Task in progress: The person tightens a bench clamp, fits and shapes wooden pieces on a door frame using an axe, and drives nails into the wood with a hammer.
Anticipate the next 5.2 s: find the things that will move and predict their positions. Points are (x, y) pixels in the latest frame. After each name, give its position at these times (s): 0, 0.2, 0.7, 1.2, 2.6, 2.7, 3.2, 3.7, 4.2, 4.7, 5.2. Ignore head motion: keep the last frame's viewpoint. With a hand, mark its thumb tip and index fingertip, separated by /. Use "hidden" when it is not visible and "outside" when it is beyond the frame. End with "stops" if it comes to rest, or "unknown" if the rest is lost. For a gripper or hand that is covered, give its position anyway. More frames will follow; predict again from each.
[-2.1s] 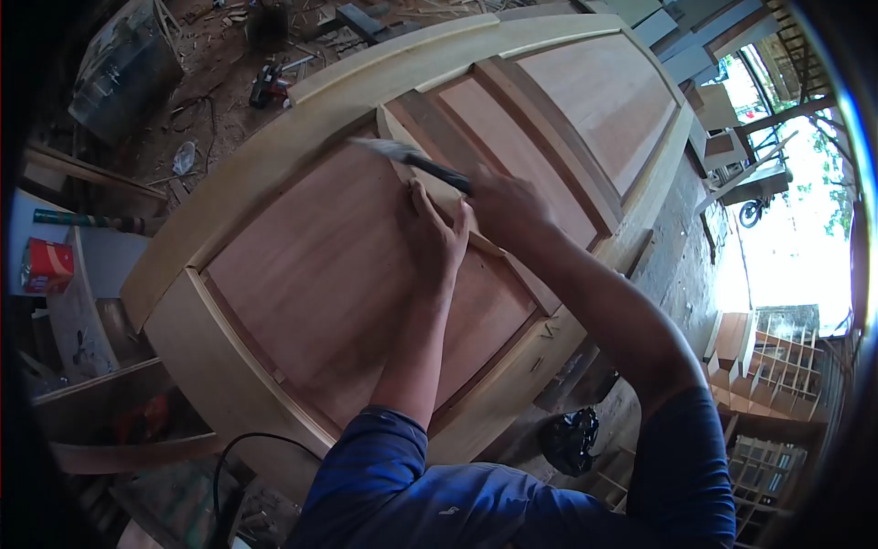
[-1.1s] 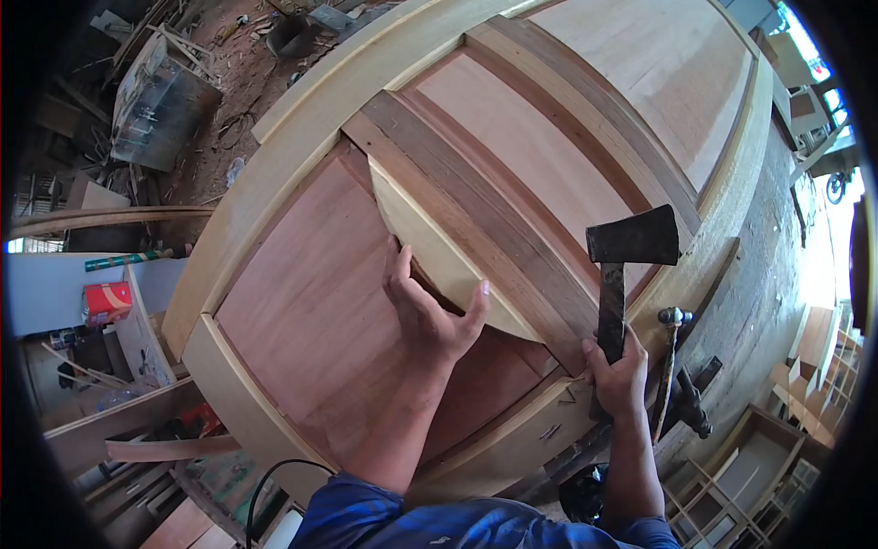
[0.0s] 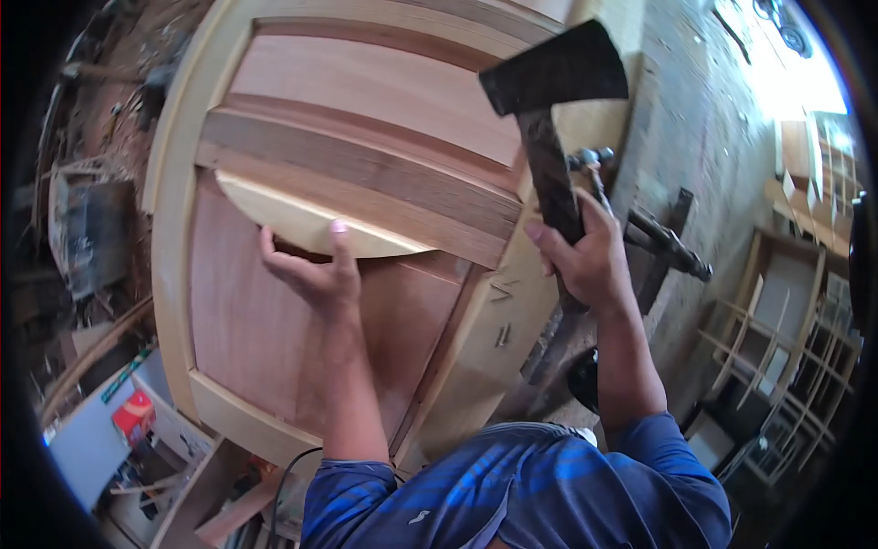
black axe: (543, 130) (628, 118) (599, 120) (599, 152) (563, 357) stops
metal bench clamp lever handle: (701, 270) (701, 270) (701, 270) (701, 270) (701, 270) (701, 270) (692, 254) (697, 255) (702, 256) (679, 264) (690, 267)
left hand: (339, 223)/(266, 229) (336, 221)/(267, 226) (333, 221)/(267, 226) (337, 222)/(259, 228) (594, 311)/(608, 262) (594, 311)/(610, 262) (580, 312)/(602, 263) (570, 301)/(582, 257) (557, 300)/(561, 257) (587, 302)/(602, 258) (601, 275)/(597, 233)
right hand: (530, 226)/(539, 211) (589, 196)/(597, 191) (578, 197)/(584, 189) (580, 253)/(586, 244) (684, 285)/(697, 261) (675, 261)/(686, 239) (670, 226)/(673, 232) (670, 228)/(675, 235) (677, 248)/(677, 236) (654, 215)/(648, 216) (663, 219)/(657, 222)

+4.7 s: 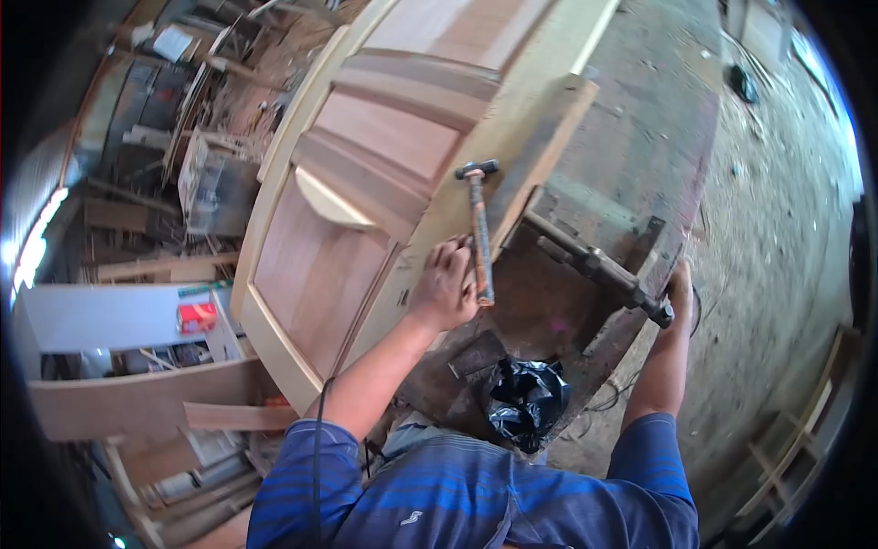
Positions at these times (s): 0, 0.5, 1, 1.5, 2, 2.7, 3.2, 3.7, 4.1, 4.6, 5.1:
metal bench clamp lever handle: (664, 314) (676, 320) (679, 319) (678, 323) (669, 332) (683, 351) (663, 368) (667, 353) (660, 361) (678, 341) (643, 351)
left hand: (469, 289)/(468, 244) (475, 262)/(466, 222) (478, 264)/(464, 223) (474, 262)/(464, 221) (490, 266)/(467, 224) (670, 343)/(669, 306) (675, 331)/(659, 306) (691, 309)/(672, 281) (694, 319)/(680, 293) (683, 324)/(666, 313) (686, 303)/(689, 294)
right hand: (654, 260)/(651, 263) (666, 267)/(662, 272) (671, 271)/(668, 277) (666, 268)/(663, 274) (664, 251)/(659, 258) (722, 393)/(708, 387) (696, 428)/(682, 419) (680, 429)/(654, 414) (603, 437)/(611, 393) (696, 412)/(674, 390) (735, 371)/(705, 364)

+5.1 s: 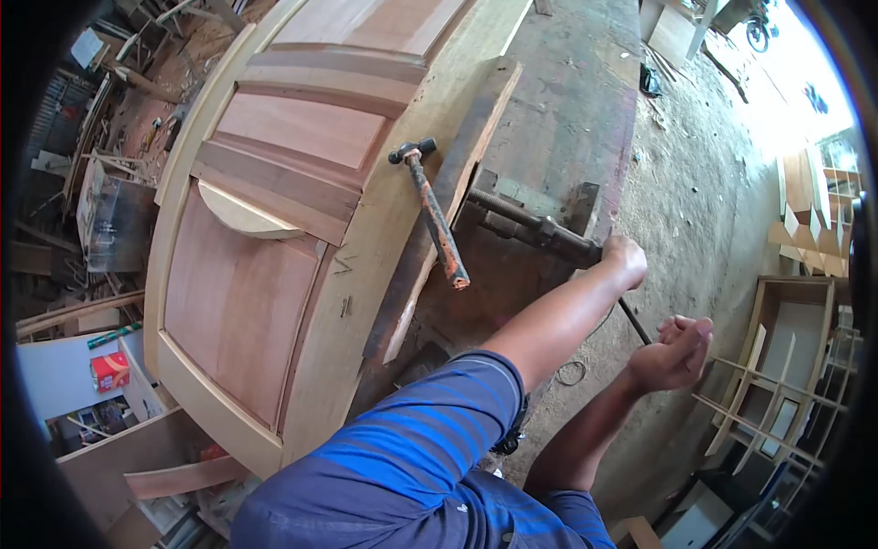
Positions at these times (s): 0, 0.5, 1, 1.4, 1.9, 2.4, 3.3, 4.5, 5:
metal bench clamp lever handle: (635, 323) (665, 302) (651, 290) (658, 270) (657, 261) (664, 251) (670, 237) (640, 221) (589, 320)
left hand: (624, 278)/(625, 270) (624, 284)/(631, 275) (638, 265)/(628, 258) (626, 268)/(622, 270) (617, 277)/(614, 264) (617, 277)/(614, 268) (626, 274)/(618, 266) (625, 285)/(614, 253) (405, 317)/(400, 285)
right hand: (710, 322)/(678, 324) (738, 239)/(710, 256) (735, 241)/(705, 260) (730, 189)/(709, 209) (730, 191)/(713, 207) (718, 160)/(710, 176) (708, 141)/(719, 156) (675, 121)/(676, 133) (425, 242)/(445, 228)

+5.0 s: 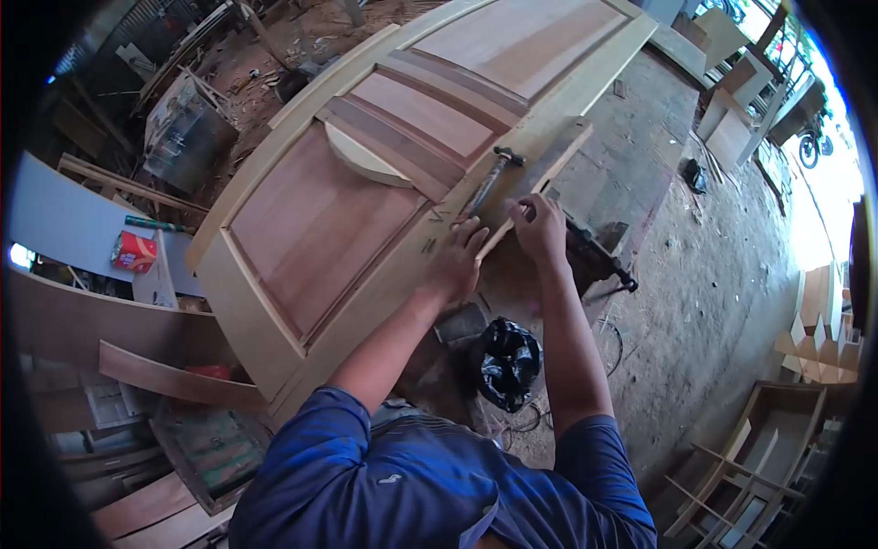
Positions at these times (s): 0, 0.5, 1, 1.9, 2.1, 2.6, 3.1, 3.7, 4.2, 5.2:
ball-peen hammer: (487, 183) (487, 183) (487, 183) (494, 176) (491, 182) (489, 185) (487, 189) (488, 200) (493, 179) (476, 203)
left hand: (479, 256)/(486, 229) (469, 264)/(472, 248) (469, 252)/(472, 234) (437, 157)/(438, 157) stops
right hand: (510, 209)/(523, 206) (446, 205)/(449, 201) (453, 195)/(461, 193) (487, 198)/(511, 189) (487, 211)/(496, 212) (492, 215)/(498, 214) (499, 213)/(508, 215) (497, 223)/(511, 230) (498, 204)/(512, 222) (483, 236)/(500, 243)

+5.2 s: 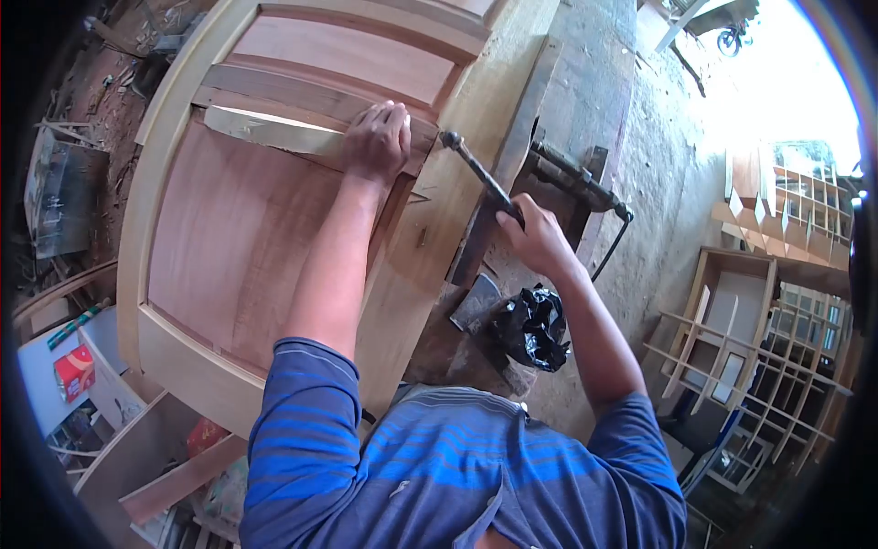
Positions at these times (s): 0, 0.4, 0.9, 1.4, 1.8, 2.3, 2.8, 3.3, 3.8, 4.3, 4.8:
ball-peen hammer: (483, 176) (512, 150) (493, 160) (482, 174) (506, 190) (508, 192) (520, 188) (521, 192) (504, 157) (488, 169) (494, 169)
left hand: (404, 119)/(403, 107) (399, 136)/(400, 128) (406, 139)/(404, 129) (403, 143)/(406, 127) (418, 147)/(415, 137) (436, 141)/(429, 137) (435, 146)/(430, 141) (432, 146)/(434, 142) (437, 147)/(430, 126) stops
right hand: (498, 215)/(514, 214) (521, 192)/(530, 196) (513, 190)/(532, 199) (501, 207)/(522, 212) (521, 227)/(536, 237) (518, 228)/(530, 237) (523, 226)/(524, 229) (513, 225)/(528, 221) (516, 197)/(527, 204) (511, 206)/(520, 210) (512, 207)/(522, 211)

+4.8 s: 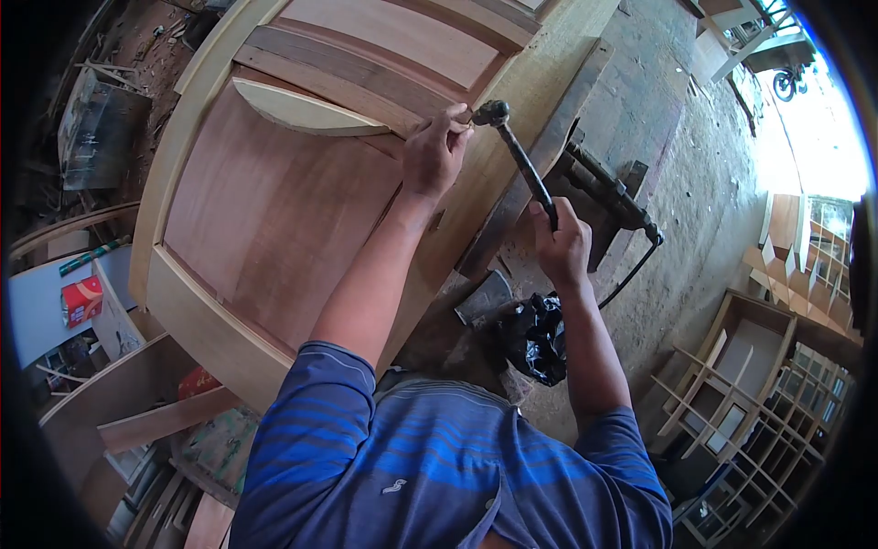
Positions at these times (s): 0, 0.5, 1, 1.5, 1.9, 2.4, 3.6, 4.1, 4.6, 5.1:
ball-peen hammer: (523, 162) (537, 151) (523, 163) (529, 160) (543, 150) (551, 162) (529, 205) (513, 182) (523, 183) (515, 175)
small steel nail: hidden hidden hidden hidden hidden hidden (452, 177) (452, 148) (449, 146) (454, 153)
left hand: (470, 130)/(463, 111) (470, 135)/(465, 106) (440, 127)/(446, 91) (433, 122)/(444, 91) (434, 128)/(444, 98) (433, 123)/(444, 94) (448, 183)/(442, 176) (449, 151)/(444, 145) (448, 148)/(444, 142) (453, 158)/(445, 137)
right hand: (535, 204)/(545, 211) (544, 204)/(552, 214) (526, 206)/(540, 211) (541, 200)/(557, 203) (546, 202)/(560, 208) (540, 205)/(557, 207) (538, 245)/(552, 249) (524, 221)/(541, 228) stops

